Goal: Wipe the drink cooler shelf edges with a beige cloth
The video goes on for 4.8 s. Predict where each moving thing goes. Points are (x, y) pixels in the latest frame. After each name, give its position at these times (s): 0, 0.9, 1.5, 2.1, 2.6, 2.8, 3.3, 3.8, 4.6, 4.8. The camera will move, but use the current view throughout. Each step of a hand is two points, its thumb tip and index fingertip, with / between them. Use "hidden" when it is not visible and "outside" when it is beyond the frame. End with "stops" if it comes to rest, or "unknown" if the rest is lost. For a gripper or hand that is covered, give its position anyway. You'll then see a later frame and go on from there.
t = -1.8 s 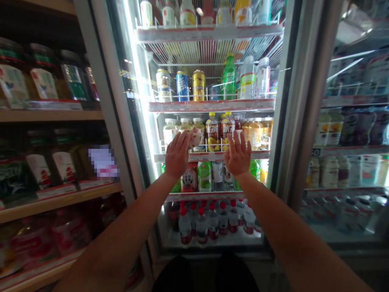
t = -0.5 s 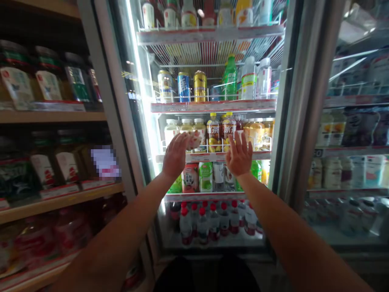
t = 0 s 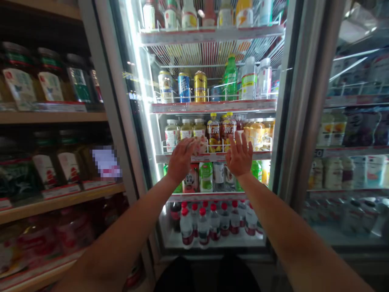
beige cloth: (199, 145) (200, 157) (191, 147) (191, 140) (200, 145) (205, 150) (197, 150) (215, 126) (230, 110) (229, 109)
left hand: (188, 152)/(198, 141) (190, 161)/(199, 151) (183, 156)/(192, 145) (182, 149)/(191, 136) (190, 153)/(197, 140) (195, 155)/(204, 143) (192, 153)/(195, 139) (181, 135)/(182, 120) (185, 126)/(180, 109) (183, 116)/(178, 101)
right hand: (229, 151)/(229, 136) (229, 151)/(229, 136) (228, 151)/(229, 136) (229, 151)/(229, 136) (229, 156)/(229, 142) (225, 158)/(225, 143) (203, 159)/(198, 147) (221, 129)/(216, 117) (229, 116)/(228, 101) (230, 117)/(228, 102)

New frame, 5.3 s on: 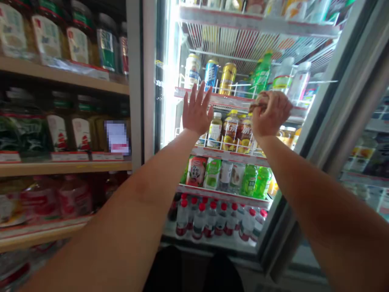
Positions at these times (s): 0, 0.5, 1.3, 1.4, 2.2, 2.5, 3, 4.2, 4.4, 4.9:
beige cloth: (261, 103) (247, 107) (237, 115) (242, 113) (239, 115) (241, 114) (236, 119) (236, 120) (239, 117) (244, 113)
right hand: (261, 108)/(264, 93) (246, 113)/(247, 97) (238, 120)/(235, 106) (240, 118)/(240, 103) (238, 122)/(237, 107) (242, 120)/(241, 105) (237, 124)/(235, 109) (236, 126)/(234, 111) (239, 123)/(239, 108) (243, 121)/(245, 105)

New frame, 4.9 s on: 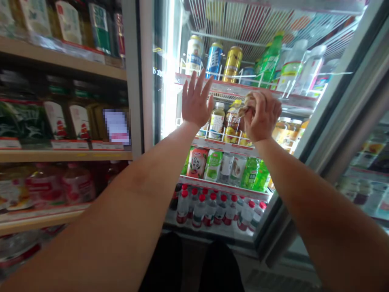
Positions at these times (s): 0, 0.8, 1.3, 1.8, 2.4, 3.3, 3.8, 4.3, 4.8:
beige cloth: (249, 103) (238, 112) (236, 116) (239, 112) (237, 113) (242, 113) (239, 115) (239, 116) (237, 122)
left hand: (212, 97)/(214, 77) (211, 97)/(212, 79) (210, 98)/(214, 78) (210, 99)/(215, 79) (209, 100)/(212, 81) (209, 103)/(214, 83) (208, 103)/(211, 85) stops
right hand: (248, 111)/(250, 94) (239, 119)/(238, 103) (236, 122)/(235, 105) (237, 119)/(237, 104) (237, 121)/(235, 105) (241, 119)/(241, 104) (240, 121)/(238, 106) (239, 122)/(238, 108) (237, 126)/(233, 114)

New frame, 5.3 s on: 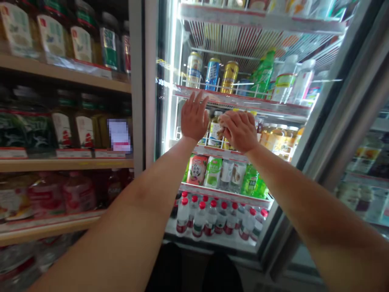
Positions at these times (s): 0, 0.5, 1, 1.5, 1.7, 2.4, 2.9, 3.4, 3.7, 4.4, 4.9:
beige cloth: (224, 123) (219, 124) (224, 121) (225, 121) (223, 125) (223, 125) (228, 122) (224, 124) (223, 126) (239, 104) (235, 111)
right hand: (226, 127)/(220, 118) (220, 131)/(216, 119) (224, 128)/(220, 117) (226, 128)/(224, 116) (224, 131)/(220, 119) (224, 132)/(221, 120) (228, 128)/(229, 114) (226, 130)/(225, 118) (225, 133)/(221, 121) (240, 111)/(237, 98) (238, 114)/(235, 101)

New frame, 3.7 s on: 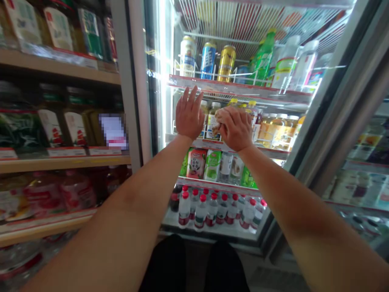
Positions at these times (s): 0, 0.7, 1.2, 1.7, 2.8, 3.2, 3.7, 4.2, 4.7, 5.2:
beige cloth: (221, 118) (237, 92) (233, 100) (245, 90) (240, 97) (235, 103) (231, 102) (233, 86) (234, 90) (235, 90)
left hand: (200, 111)/(204, 93) (199, 111)/(204, 93) (199, 111)/(204, 93) (213, 94)/(218, 74) (215, 94)/(215, 75) (213, 94)/(215, 75) (213, 96)/(216, 76) stops
right hand: (223, 124)/(219, 112) (238, 100)/(234, 86) (236, 104)/(233, 90) (248, 95)/(249, 80) (242, 102)/(244, 87) (238, 107)/(239, 92) (233, 109)/(230, 95) (233, 94)/(231, 79) (236, 96)/(232, 80) (235, 98)/(232, 84)

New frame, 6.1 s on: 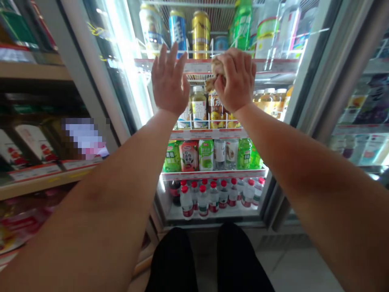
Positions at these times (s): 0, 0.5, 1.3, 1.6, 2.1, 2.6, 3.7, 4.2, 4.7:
beige cloth: (217, 69) (215, 75) (211, 68) (212, 68) (215, 70) (214, 72) (215, 87) (216, 89) (215, 90)
left hand: (188, 79)/(186, 54) (188, 80)/(187, 54) (187, 78)/(189, 56) (188, 79)/(187, 56) (185, 81)/(187, 57) (187, 80)/(187, 58) (193, 84)/(187, 59) (189, 86)/(186, 63) (189, 87)/(186, 64)
right hand: (218, 80)/(216, 61) (217, 84)/(214, 66) (214, 77)/(207, 62) (215, 78)/(209, 60) (218, 77)/(213, 60) (217, 81)/(212, 64) (219, 94)/(212, 77) (220, 97)/(213, 80) (220, 99)/(213, 82)

